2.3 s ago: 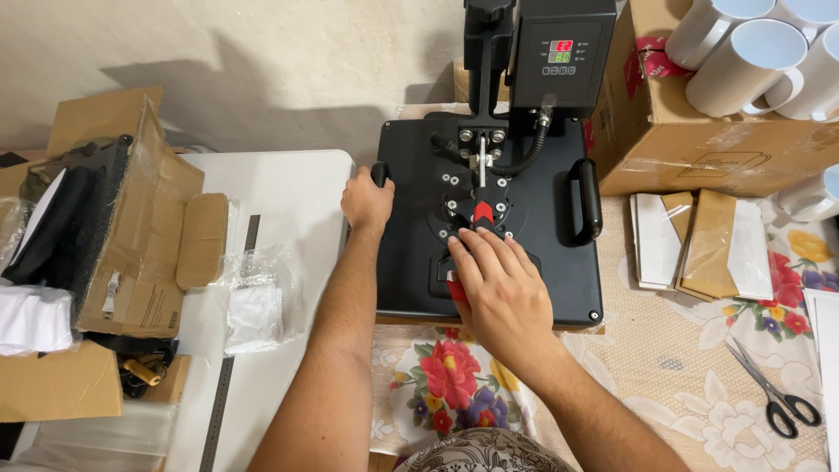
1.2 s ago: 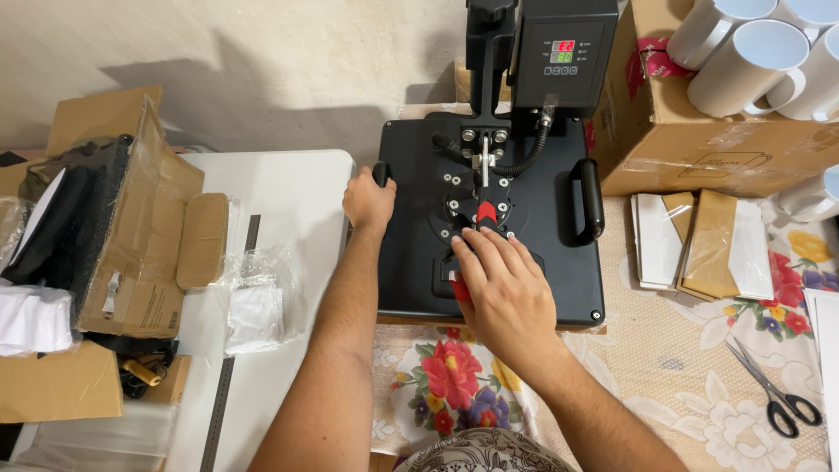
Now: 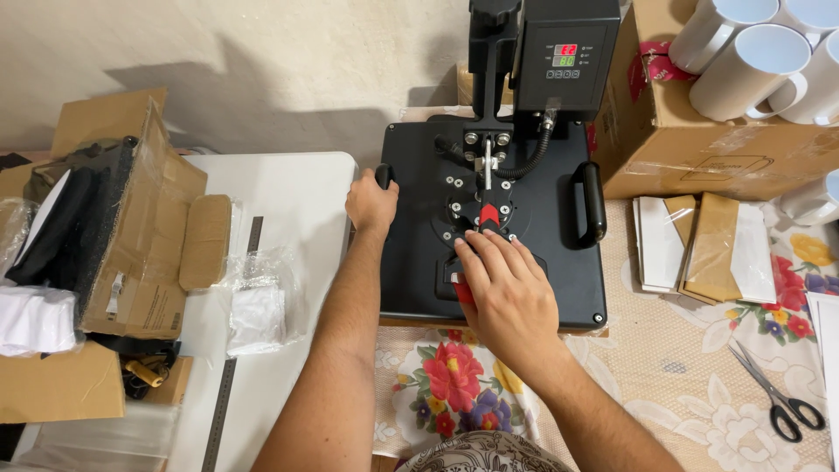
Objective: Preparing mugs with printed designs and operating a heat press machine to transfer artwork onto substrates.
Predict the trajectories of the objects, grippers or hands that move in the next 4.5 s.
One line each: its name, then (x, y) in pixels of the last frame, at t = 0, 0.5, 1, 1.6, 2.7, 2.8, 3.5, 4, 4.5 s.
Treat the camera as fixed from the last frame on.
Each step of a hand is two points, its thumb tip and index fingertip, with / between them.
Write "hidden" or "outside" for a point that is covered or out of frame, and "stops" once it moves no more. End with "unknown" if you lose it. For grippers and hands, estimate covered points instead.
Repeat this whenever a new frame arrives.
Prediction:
right hand: (464, 283)/(458, 242) (470, 275)/(465, 243) (466, 277)/(464, 243) (426, 302)/(463, 242) stops

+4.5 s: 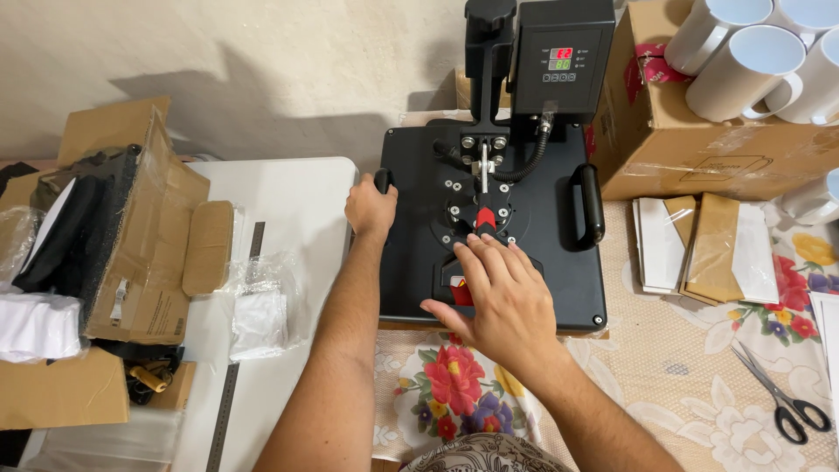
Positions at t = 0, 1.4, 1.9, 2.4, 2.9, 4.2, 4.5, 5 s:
right hand: (427, 300)/(456, 246) (428, 300)/(455, 250) (428, 301)/(454, 251) (436, 311)/(454, 254) (535, 139)/(543, 118) (509, 120)/(547, 76) (508, 119)/(544, 75) (516, 121)/(554, 79)

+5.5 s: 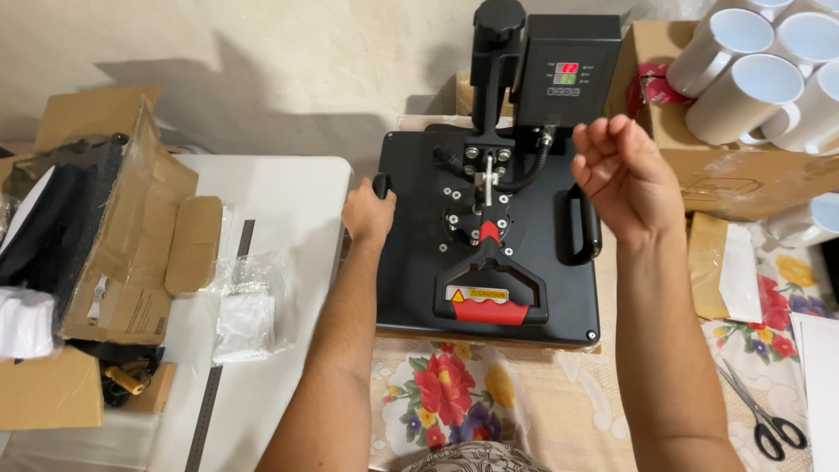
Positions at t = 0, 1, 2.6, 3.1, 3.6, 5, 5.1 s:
orange cloth: hidden hidden outside outside outside (586, 21) (571, 17)
left hand: (387, 194)/(375, 196) (388, 192)/(374, 197) (383, 188)/(365, 184) (369, 199)/(349, 195) (381, 191)/(362, 188) stops
right hand: (629, 128)/(612, 123) (466, 300)/(468, 262) outside outside outside (539, 20)/(543, 15) (529, 21)/(534, 16)

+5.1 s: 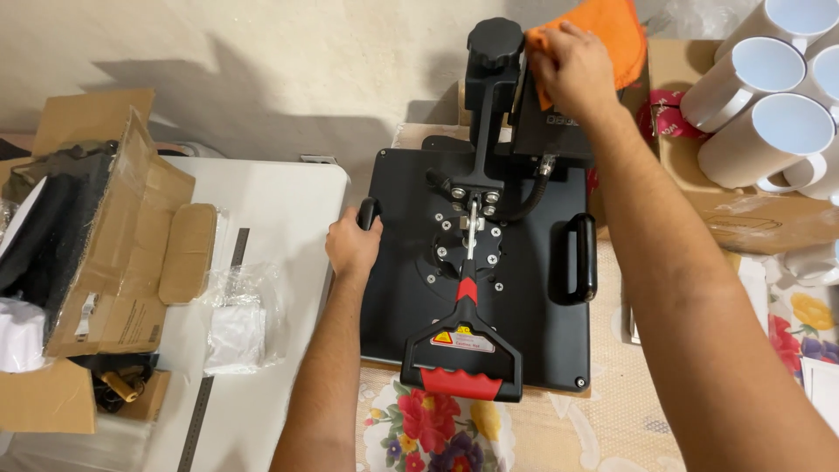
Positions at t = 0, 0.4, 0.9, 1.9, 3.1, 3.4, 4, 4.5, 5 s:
orange cloth: (590, 50) (627, 59) (601, 73) (643, 95) (632, 428) stops
right hand: (543, 49)/(549, 43) (563, 47)/(566, 38) (548, 117)/(545, 113) (584, 122)/(586, 111) (452, 424)/(486, 382) (443, 366)/(439, 326) stops

